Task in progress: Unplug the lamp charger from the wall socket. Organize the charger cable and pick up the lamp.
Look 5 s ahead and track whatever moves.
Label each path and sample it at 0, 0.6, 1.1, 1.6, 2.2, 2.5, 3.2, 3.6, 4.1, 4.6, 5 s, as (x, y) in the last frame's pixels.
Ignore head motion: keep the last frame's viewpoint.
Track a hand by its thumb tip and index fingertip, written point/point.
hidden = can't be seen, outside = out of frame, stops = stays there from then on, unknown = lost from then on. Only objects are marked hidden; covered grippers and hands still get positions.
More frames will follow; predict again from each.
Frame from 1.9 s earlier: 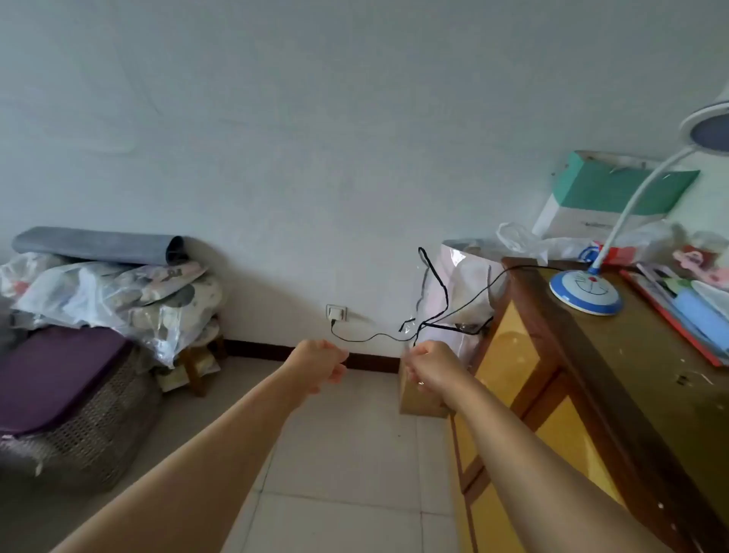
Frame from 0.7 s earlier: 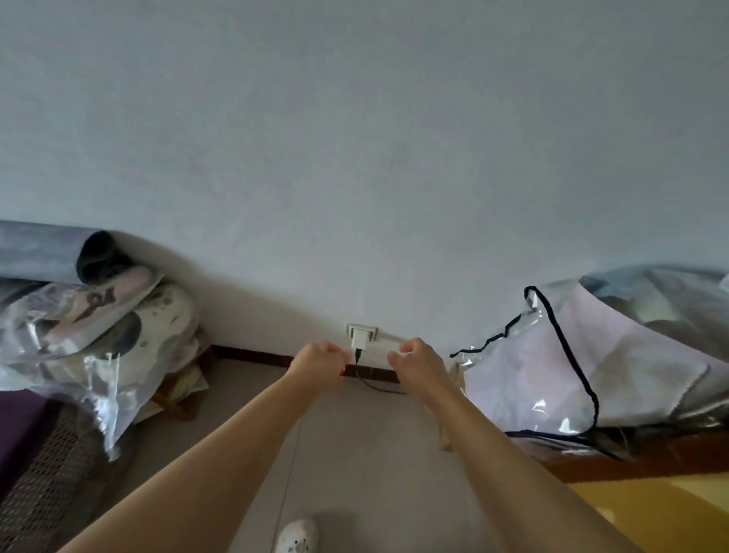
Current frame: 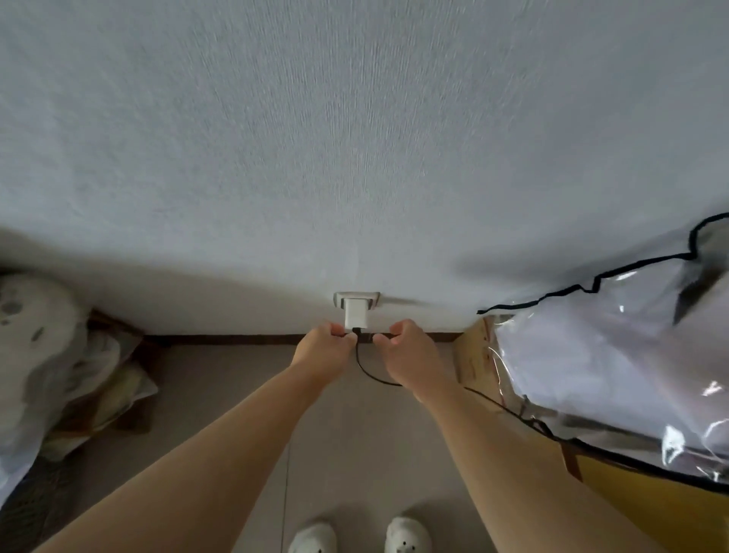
white charger adapter: (357, 312) (357, 312) (355, 316) (358, 336) (380, 298) (405, 261) hidden hidden hidden hidden hidden
black charging cable: (387, 382) (387, 382) (371, 383) (376, 403) (408, 396) (431, 412) hidden hidden hidden hidden hidden
left hand: (352, 329)/(346, 327) (348, 317)/(342, 311) (349, 319)/(350, 324) (352, 345)/(354, 346) (373, 300)/(376, 302) (409, 261)/(402, 269) unknown
right hand: (376, 332)/(391, 328) (363, 313)/(369, 315) (362, 312)/(356, 322) (366, 334)/(363, 344) (390, 294)/(380, 300) (411, 260)/(405, 258) unknown

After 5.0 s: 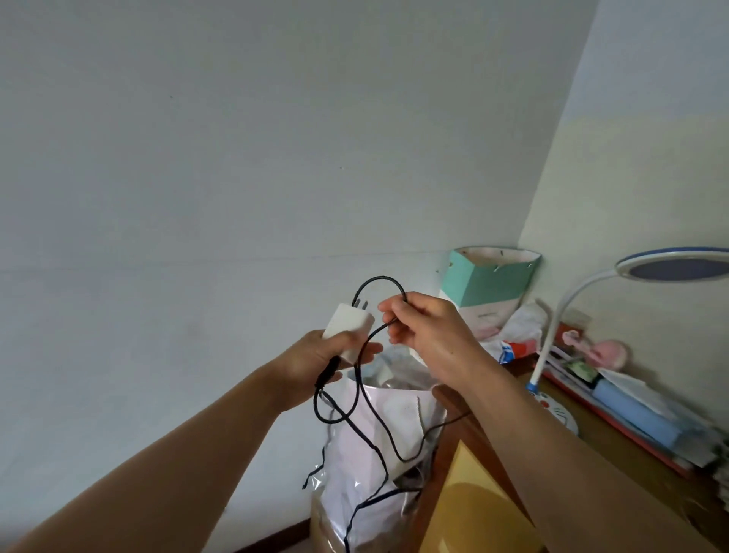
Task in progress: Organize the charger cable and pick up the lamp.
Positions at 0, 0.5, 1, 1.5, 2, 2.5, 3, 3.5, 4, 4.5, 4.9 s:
white charger adapter: (347, 331) (345, 317) (323, 286) (384, 302) (474, 291) (485, 271) (471, 261) (459, 299) (493, 333) (514, 339) (499, 341)
black charging cable: (358, 371) (347, 367) (322, 350) (402, 359) (475, 353) (479, 315) (471, 301) (466, 308) (497, 307) (513, 312) (504, 363)
left hand: (368, 339)/(376, 337) (369, 315)/(367, 331) (340, 281)/(333, 301) (402, 307)/(391, 322) (497, 284)/(481, 300) (491, 265)/(494, 285) (480, 251)/(484, 268) (477, 310)/(453, 311) (511, 348)/(506, 345) (533, 351)/(530, 349) (518, 357)/(509, 352)
right hand: (391, 302)/(377, 309) (402, 353)/(395, 331) (432, 406)/(432, 413) (508, 345)/(507, 361) (502, 320)/(504, 334) (492, 326)/(505, 341) (497, 324)/(506, 337) (520, 318)/(518, 332) (534, 297)/(528, 306) (540, 294)/(532, 302) (543, 333)/(544, 339)

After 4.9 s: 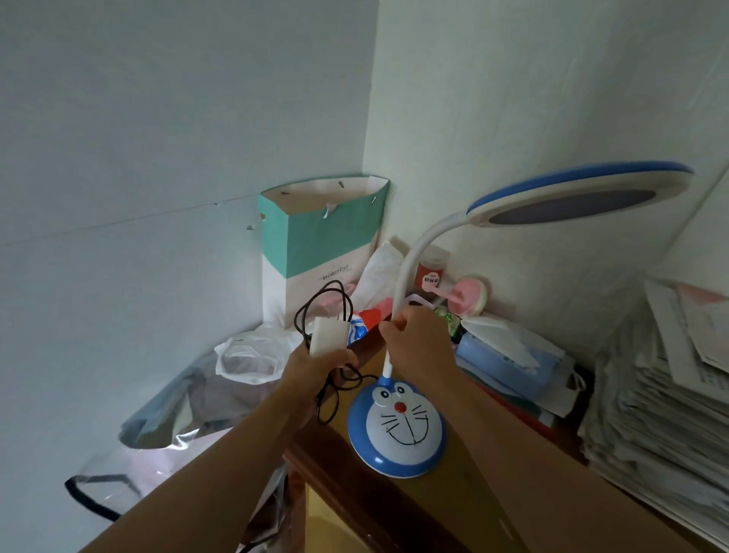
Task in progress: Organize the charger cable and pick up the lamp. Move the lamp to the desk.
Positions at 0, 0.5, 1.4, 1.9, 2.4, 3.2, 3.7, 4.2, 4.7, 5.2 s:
white charger adapter: (329, 340) (340, 339) (339, 351) (353, 390) outside hidden hidden hidden hidden hidden
black charging cable: (338, 374) (343, 378) (341, 397) (344, 459) outside hidden hidden hidden hidden hidden
blue and white Doraemon desk lamp: (396, 426) (398, 427) (411, 449) (423, 548) outside hidden hidden hidden hidden hidden
left hand: (356, 361)/(347, 350) (359, 340)/(356, 352) (360, 347)/(355, 355) (383, 392)/(377, 415) outside unknown
right hand: (384, 318)/(387, 325) (389, 303)/(392, 311) (397, 307)/(405, 301) (443, 355)/(454, 342) outside unknown

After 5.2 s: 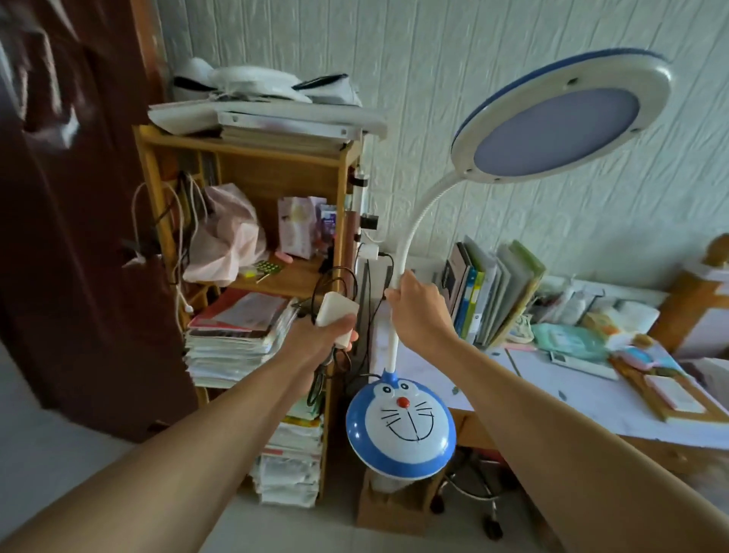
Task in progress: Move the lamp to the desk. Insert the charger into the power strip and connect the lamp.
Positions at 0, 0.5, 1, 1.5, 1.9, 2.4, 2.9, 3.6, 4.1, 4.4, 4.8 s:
white charger adapter: (337, 317) (393, 279) (397, 267) (407, 283) (404, 290) (398, 303) (396, 308) (397, 310) (404, 297) (400, 289) (394, 275)
black charging cable: (336, 358) (392, 306) (392, 286) (405, 267) (401, 277) (395, 290) (391, 295) (393, 296) (402, 279) (399, 272) (400, 258)
blue and white Doraemon desk lamp: (401, 428) (428, 359) (421, 325) (424, 317) (419, 320) stops
left hand: (353, 314)/(349, 326) (406, 280)/(401, 287) (409, 266)/(401, 273) (416, 286)/(407, 285) (412, 294)/(405, 288) (407, 304)/(396, 304) (404, 309)/(393, 309) (407, 310)/(390, 312) (413, 299)/(399, 292) (410, 291)/(389, 282) (402, 278)/(400, 272)
right hand: (393, 286)/(397, 297) (431, 263)/(432, 270) (423, 248)/(428, 255) (420, 253)/(423, 258) (415, 263)/(415, 266) (411, 267)/(413, 268) (408, 274)/(408, 271) (411, 279)/(415, 282) (405, 270)/(405, 274) (397, 255)/(391, 271) (400, 245)/(393, 262)

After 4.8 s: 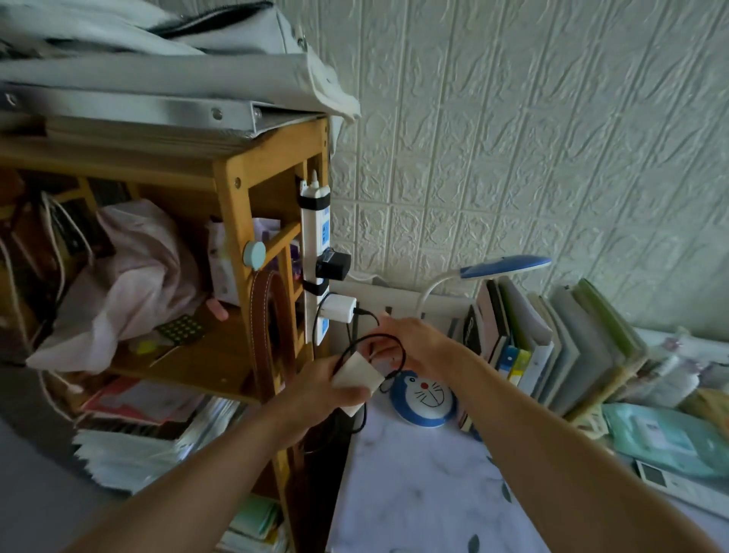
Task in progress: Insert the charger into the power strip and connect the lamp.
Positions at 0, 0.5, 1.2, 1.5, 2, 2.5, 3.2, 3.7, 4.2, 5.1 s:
white charger adapter: (357, 380) (342, 350) (343, 295) (352, 279) (362, 254) (348, 238) (339, 238) (336, 237) (350, 240) (350, 241)
black charging cable: (374, 342) (365, 401) (411, 403) (416, 386) (425, 385) (426, 371) (420, 369) (415, 365) (428, 354) (424, 360)
left hand: (371, 390)/(371, 370) (356, 343)/(347, 333) (360, 287)/(342, 277) (362, 262)/(351, 261) (348, 253)/(349, 246) (338, 258)/(327, 243) (330, 255)/(315, 235) (337, 252)/(323, 229) (369, 253)/(367, 225) (355, 249)/(364, 227)
right hand: (377, 316)/(361, 349) (391, 318)/(395, 319) (417, 309)/(415, 309) (364, 293)/(361, 291) (366, 254)/(372, 247) (358, 230)/(358, 226) (350, 233)/(349, 228) (344, 234)/(347, 227) (376, 249)/(380, 240) (377, 246)/(379, 240)

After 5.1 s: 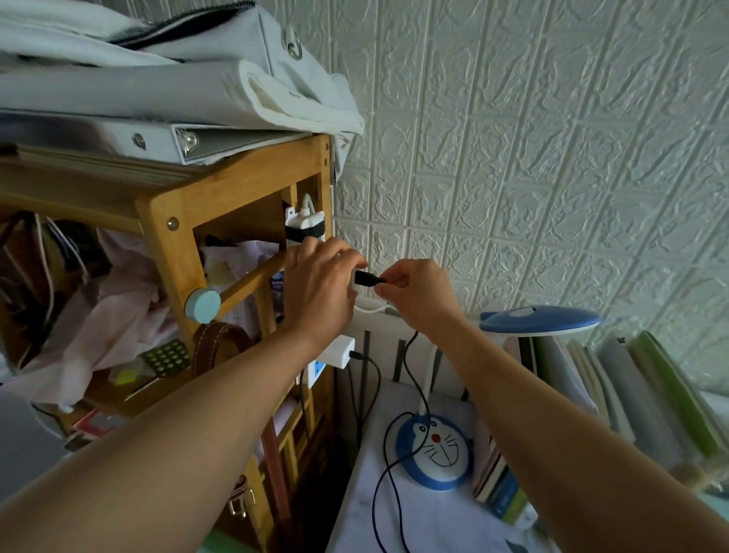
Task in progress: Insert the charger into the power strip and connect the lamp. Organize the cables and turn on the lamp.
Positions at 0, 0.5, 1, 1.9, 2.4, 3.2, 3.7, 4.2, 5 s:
black charging cable: (410, 454) (401, 479) (400, 514) (368, 455) (341, 449) (370, 429) (375, 407) (372, 406) (374, 362)
left hand: (348, 288)/(361, 262) (376, 388)/(397, 338) (391, 490)/(405, 452) (293, 464)/(296, 458) (289, 481)/(290, 470) (313, 527)/(328, 487) (338, 451)/(340, 443) (333, 459)/(337, 456) (388, 490)/(380, 453)
right hand: (376, 285)/(380, 277) (413, 386)/(434, 352) (411, 437)/(427, 434) (365, 425)/(364, 421) (364, 429)/(360, 422) (388, 473)/(384, 457) (370, 416)/(368, 409) (386, 422)/(377, 401) (440, 464)/(435, 433)

